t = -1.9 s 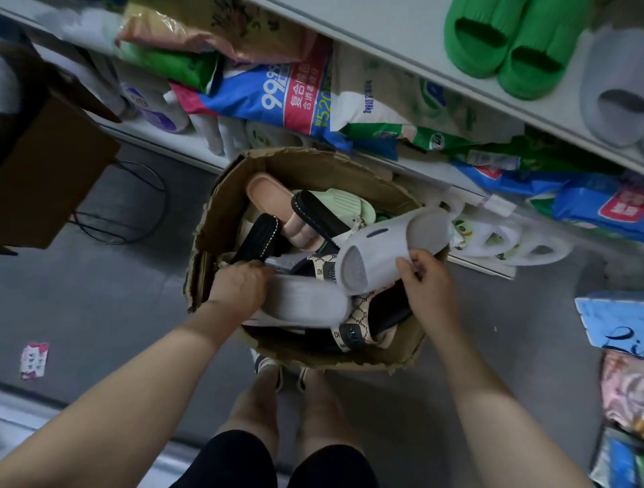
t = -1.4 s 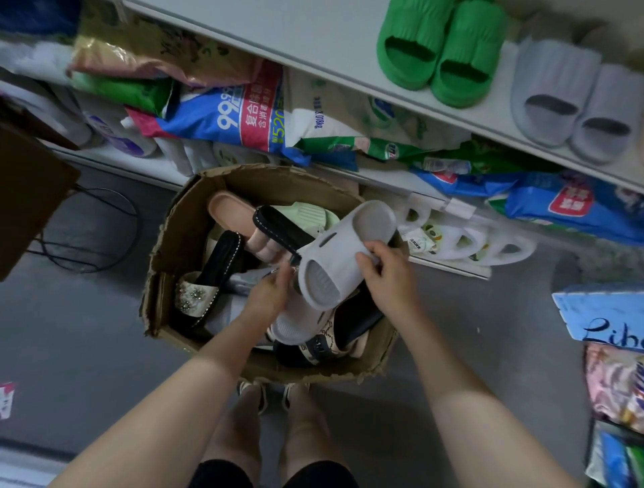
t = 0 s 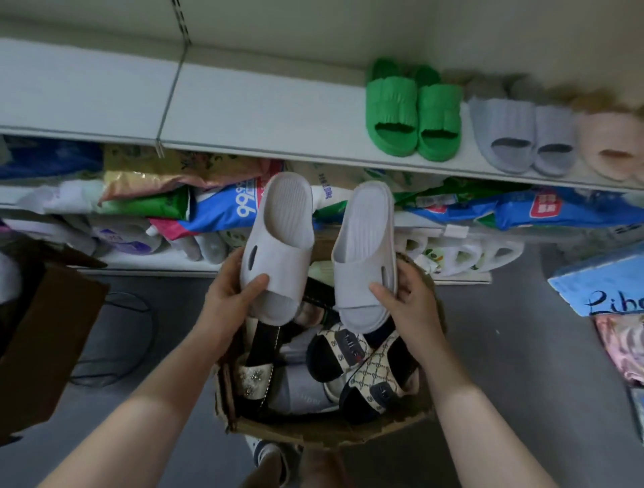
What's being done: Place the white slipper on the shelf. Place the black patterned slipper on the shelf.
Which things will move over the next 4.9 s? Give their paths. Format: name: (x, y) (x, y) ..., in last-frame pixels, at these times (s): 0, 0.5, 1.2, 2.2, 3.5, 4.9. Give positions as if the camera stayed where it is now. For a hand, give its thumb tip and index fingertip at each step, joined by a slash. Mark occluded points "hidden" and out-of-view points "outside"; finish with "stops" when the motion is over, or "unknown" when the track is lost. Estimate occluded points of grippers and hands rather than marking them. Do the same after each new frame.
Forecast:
white slipper with side slot: (364, 257) (327, 144) (316, 124) (320, 112) stops
white slipper with side slot: (279, 247) (259, 136) (269, 120) (271, 106) stops
black slipper with beige patterned strap: (347, 348) (347, 348) (347, 348) (347, 348) (287, 325) (231, 302)
black slipper with beige patterned strap: (380, 378) (380, 378) (380, 378) (380, 378) (345, 317) (325, 292)
left hand: (269, 278)/(256, 248) (253, 148)/(245, 138) (288, 157)/(264, 115) (279, 214)/(279, 187) (266, 361)/(254, 352) (213, 356)/(190, 307)
right hand: (371, 286)/(384, 262) (339, 148)/(353, 133) (312, 151)/(319, 108) (348, 210)/(346, 183) (346, 343)/(345, 335) (350, 294)/(349, 274)

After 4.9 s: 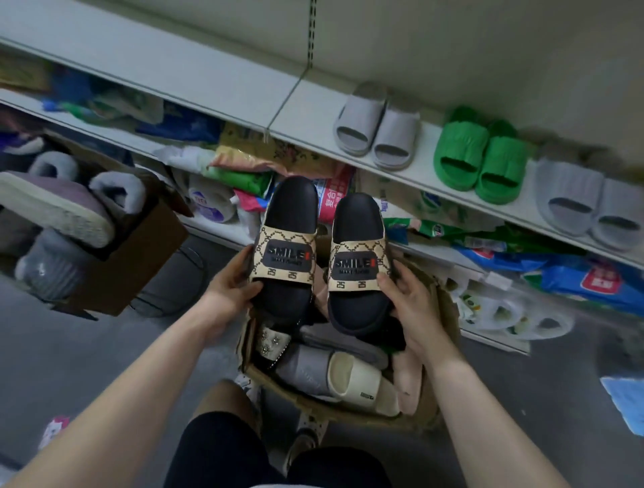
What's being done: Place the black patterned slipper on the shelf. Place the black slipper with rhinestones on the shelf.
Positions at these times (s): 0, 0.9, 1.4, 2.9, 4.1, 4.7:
black slipper with beige patterned strap: (286, 252) (245, 98) (256, 91) (263, 85) stops
black slipper with beige patterned strap: (358, 264) (292, 106) (294, 101) (306, 101) stops
black slipper with rhinestones: (354, 300) (354, 300) (354, 300) (354, 300) (347, 303) (339, 346)
off-white ribbed slipper: (362, 382) (362, 382) (362, 382) (362, 382) (367, 394) (391, 361)
left hand: (260, 288)/(255, 248) (218, 111)/(223, 94) (249, 139)/(235, 80) (290, 285)/(301, 272) (354, 316)/(362, 304) (331, 364)/(341, 356)
right hand: (377, 277)/(382, 261) (303, 114)/(315, 113) (292, 119)/(306, 82) (379, 328)/(376, 311) (401, 368)/(393, 377) (385, 337)/(385, 339)

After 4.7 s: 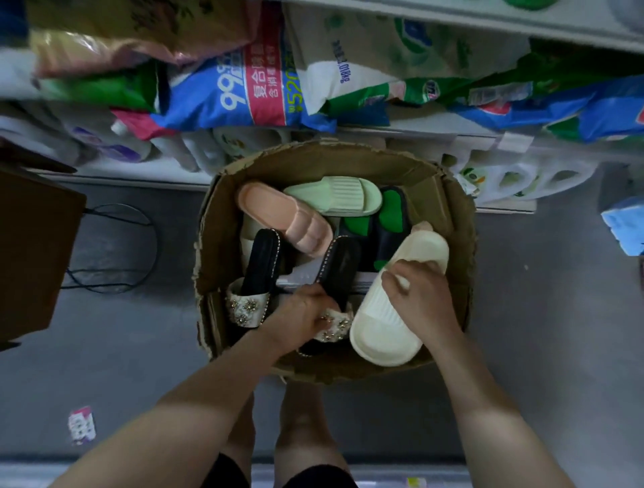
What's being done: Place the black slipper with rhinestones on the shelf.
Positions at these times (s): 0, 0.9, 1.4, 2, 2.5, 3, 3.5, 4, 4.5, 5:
black slipper with rhinestones: (254, 282) (294, 270) (308, 272) (283, 288) (134, 254) outside outside outside outside outside
black slipper with rhinestones: (330, 295) (345, 288) (349, 292) (325, 311) (285, 278) outside outside outside outside outside
off-white ribbed slipper: (399, 298) (405, 276) (403, 258) stops
left hand: (326, 322)/(336, 308) (325, 240)/(292, 195) (315, 286)/(299, 259) (278, 303)/(275, 270) (160, 280)/(134, 230) outside outside outside outside outside
right hand: (388, 276)/(388, 276) (395, 263)/(396, 263) (355, 310)/(381, 298) (333, 308)/(334, 301) (313, 263)/(308, 249) outside outside outside outside outside

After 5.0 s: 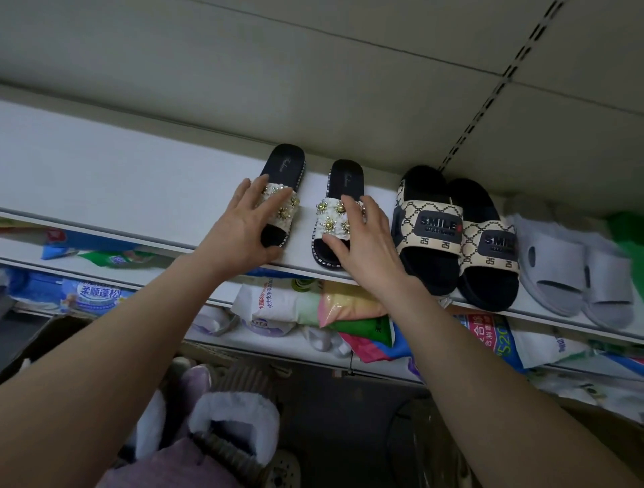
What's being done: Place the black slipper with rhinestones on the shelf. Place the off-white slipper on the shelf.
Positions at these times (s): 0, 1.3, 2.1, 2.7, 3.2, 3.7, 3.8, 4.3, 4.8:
off-white ribbed slipper: outside outside outside (460, 457) (490, 478) outside outside outside outside
pink ruffled slipper: (491, 454) (491, 454) (516, 468) outside stops
left hand: (277, 251)/(285, 187) outside (515, 471)/(500, 447) outside/(496, 451) outside/(505, 486) outside/(503, 487) outside outside/(523, 483) outside
right hand: (327, 232)/(347, 195) outside outside outside outside outside outside outside outside

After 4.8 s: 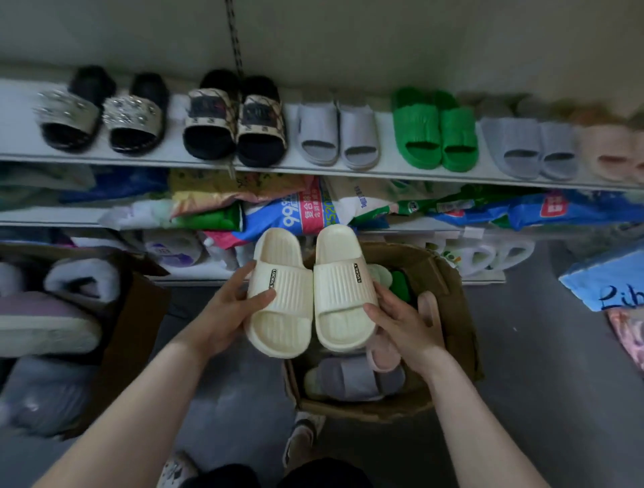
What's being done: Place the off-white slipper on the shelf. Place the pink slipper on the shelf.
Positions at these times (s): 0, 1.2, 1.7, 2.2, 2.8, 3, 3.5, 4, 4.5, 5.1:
off-white ribbed slipper: (343, 287) outside outside outside outside outside outside stops
off-white ribbed slipper: (279, 292) outside outside outside outside outside outside stops
pink ruffled slipper: (383, 352) (383, 352) (383, 352) (383, 352) (383, 352) (383, 352) (383, 352) (383, 352) (383, 352) (384, 322)
left hand: (272, 297)/(264, 266) outside outside outside outside outside outside (24, 335)/(54, 317) (246, 359)/(269, 345) (369, 331)/(385, 313)
right hand: (364, 308)/(362, 285) outside outside outside outside outside outside (138, 382)/(159, 359) (350, 389)/(354, 366) (422, 339)/(420, 324)

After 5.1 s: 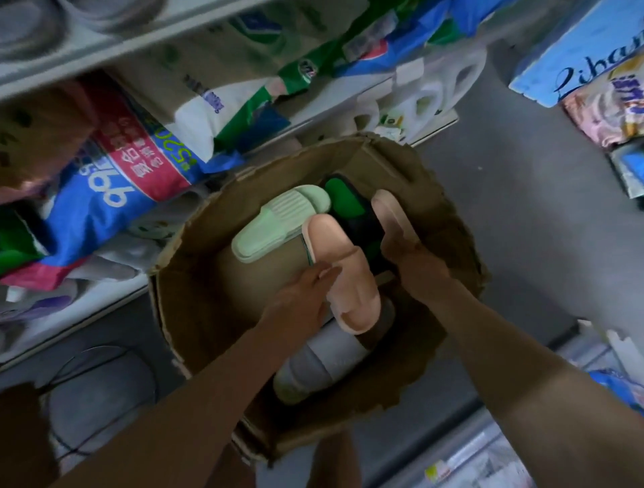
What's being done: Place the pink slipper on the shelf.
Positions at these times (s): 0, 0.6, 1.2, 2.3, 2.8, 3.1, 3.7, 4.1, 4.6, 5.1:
pink ruffled slipper: (342, 273) (341, 268) (343, 275) (203, 411) outside hidden hidden hidden hidden hidden
pink ruffled slipper: (397, 229) (382, 263) (278, 305) outside hidden hidden hidden hidden hidden hidden
left hand: (326, 301)/(337, 264) (375, 288)/(352, 258) (273, 327)/(251, 303) outside unknown
right hand: (400, 262)/(389, 241) (413, 251)/(405, 250) (351, 288)/(368, 260) (213, 431)/(227, 336) outside unknown

